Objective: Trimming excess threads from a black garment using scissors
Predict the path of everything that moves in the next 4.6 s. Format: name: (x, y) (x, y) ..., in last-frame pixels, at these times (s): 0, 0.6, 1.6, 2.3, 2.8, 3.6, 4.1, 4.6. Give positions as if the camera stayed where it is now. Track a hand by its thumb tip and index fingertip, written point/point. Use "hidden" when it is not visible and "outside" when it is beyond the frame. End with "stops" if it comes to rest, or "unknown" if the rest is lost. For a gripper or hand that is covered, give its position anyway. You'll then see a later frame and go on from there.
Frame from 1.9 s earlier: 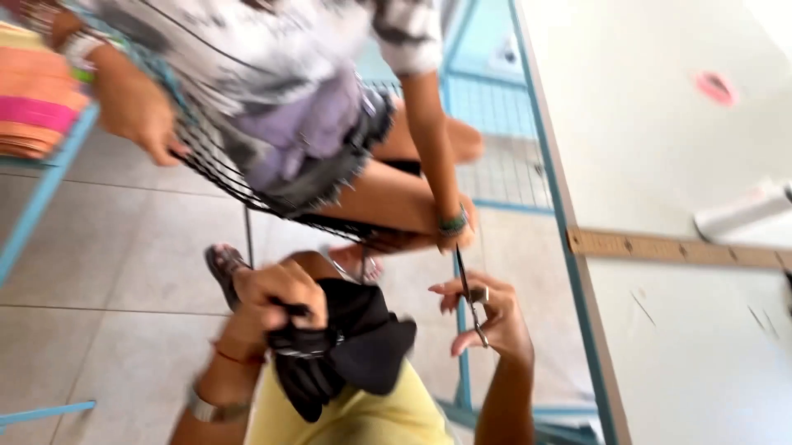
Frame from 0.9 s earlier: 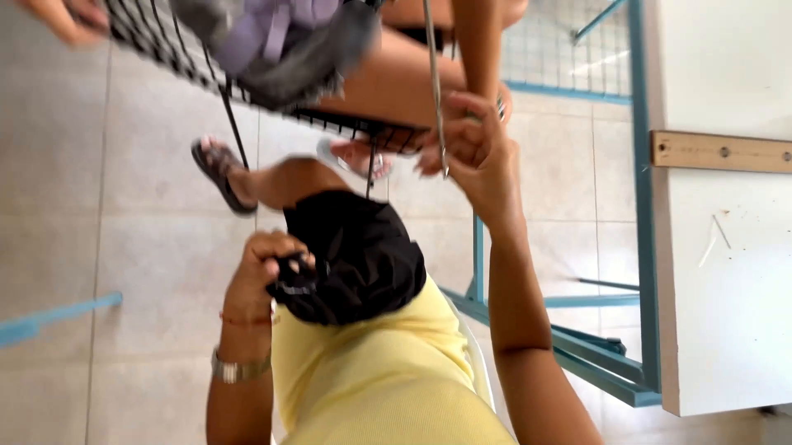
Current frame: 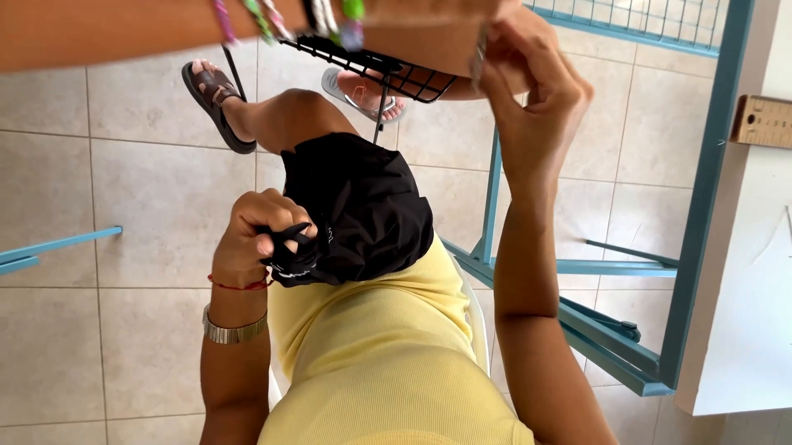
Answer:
black garment: (354, 210) (318, 201) (322, 212) (333, 208) (339, 206) (341, 209) (347, 207) (349, 207)
metal scissors: (479, 52) hidden hidden hidden (237, 202) stops
left hand: (266, 250)/(287, 253) (259, 351)/(244, 333) (299, 241)/(288, 230) (288, 236)/(289, 234) (286, 190)/(284, 183) (301, 184)/(277, 144) (307, 186)/(274, 128) (302, 185)/(267, 134)
right hand: (477, 58)/(502, 22) (327, 304)/(314, 286) (389, 193)/(382, 187) (378, 182)/(380, 176) (381, 134)/(384, 137) (400, 129)/(404, 131) (405, 129)/(409, 132) (413, 127)/(417, 131)

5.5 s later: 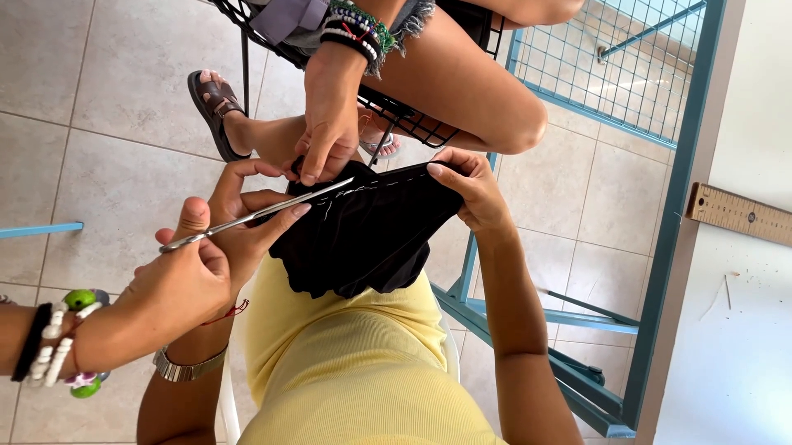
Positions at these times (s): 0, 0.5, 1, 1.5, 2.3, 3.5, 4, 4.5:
left hand: (303, 211)/(275, 177) (301, 210)/(266, 184) (300, 209)/(262, 184) (300, 216)/(263, 192) (297, 218)/(259, 194) (211, 224)/(285, 231) (221, 229)/(286, 229) (213, 222)/(287, 238)

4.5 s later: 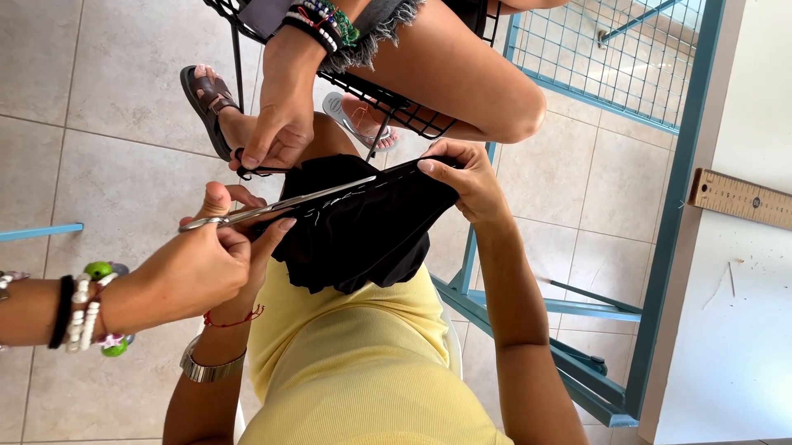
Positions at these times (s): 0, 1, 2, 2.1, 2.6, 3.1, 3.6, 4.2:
left hand: (207, 219)/(282, 233) (363, 218)/(352, 183) (338, 192)/(339, 193) (337, 192)/(336, 194) (334, 193)/(334, 195) (333, 192)/(334, 194) (333, 193)/(332, 192) (325, 195)/(324, 196)
right hand: (420, 164)/(423, 166) (404, 170)/(408, 167) (419, 175)/(420, 176) (421, 174)/(422, 175) (422, 171)/(428, 175) (422, 169)/(429, 174) stops

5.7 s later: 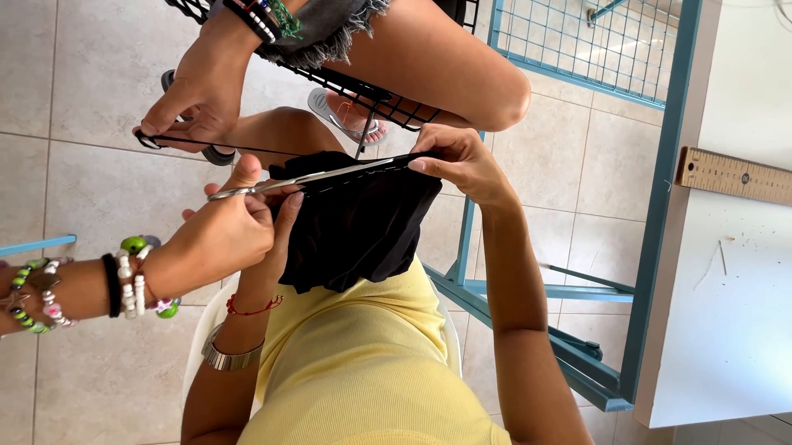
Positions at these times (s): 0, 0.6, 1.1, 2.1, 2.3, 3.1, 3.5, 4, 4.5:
black garment: (353, 220) (355, 220) (352, 221) (337, 225) (329, 222) (325, 217) (301, 217) (301, 238) (328, 317)
left hand: (217, 204)/(230, 204) (283, 232)/(279, 216) (308, 202)/(308, 184) (313, 223)/(320, 217) (318, 242)/(317, 233) (306, 269)/(307, 276) (303, 275)/(297, 278) (270, 254)/(254, 256) (298, 247)/(281, 241)
right hand: (410, 166)/(411, 165) (411, 164)/(412, 163) (404, 170)/(405, 166) (358, 220)/(362, 204) (358, 236)/(356, 219) (356, 247)/(360, 249) (343, 244)/(339, 240) (370, 252)/(356, 242) (417, 244)/(412, 228)

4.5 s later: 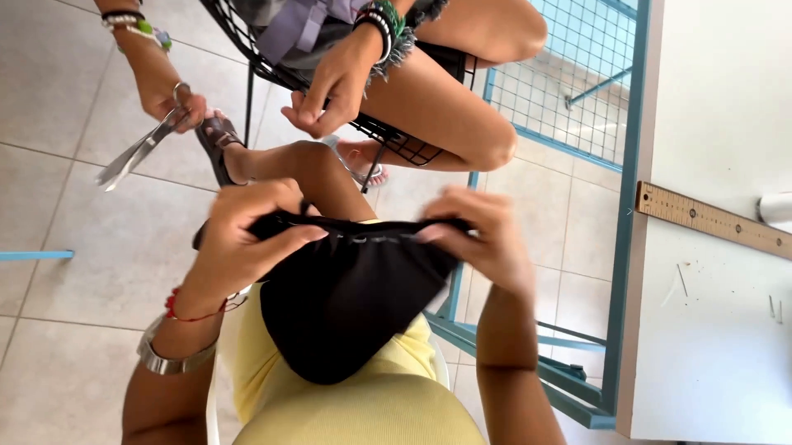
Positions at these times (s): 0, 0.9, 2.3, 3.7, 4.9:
black garment: (344, 290) (361, 248) (357, 234) (367, 229) (365, 236)
left hand: (325, 228)/(312, 222) (356, 216)/(359, 209) (339, 198)/(339, 197) (333, 201)/(329, 207) (324, 212)/(321, 214)
right hand: (424, 232)/(419, 224) (417, 202)/(414, 199) (413, 179)/(416, 176) (407, 182)/(410, 176) (403, 191)/(407, 184)

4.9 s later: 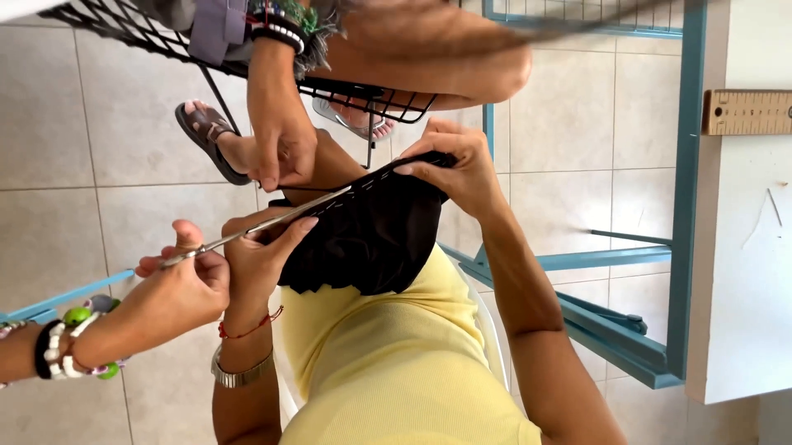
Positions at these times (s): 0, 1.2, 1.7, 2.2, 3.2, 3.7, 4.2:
left hand: (314, 213)/(311, 216) (308, 221)/(302, 218) (203, 234)/(273, 248) (204, 231)/(292, 238) (293, 234)/(283, 223) (294, 237)/(285, 233) (294, 234)/(287, 235)
right hand: (395, 166)/(398, 156) (393, 171)/(396, 163) (394, 174)/(407, 168) (409, 175)/(410, 167) (401, 187)/(408, 175) (404, 192)/(409, 183) (404, 194)/(411, 184)

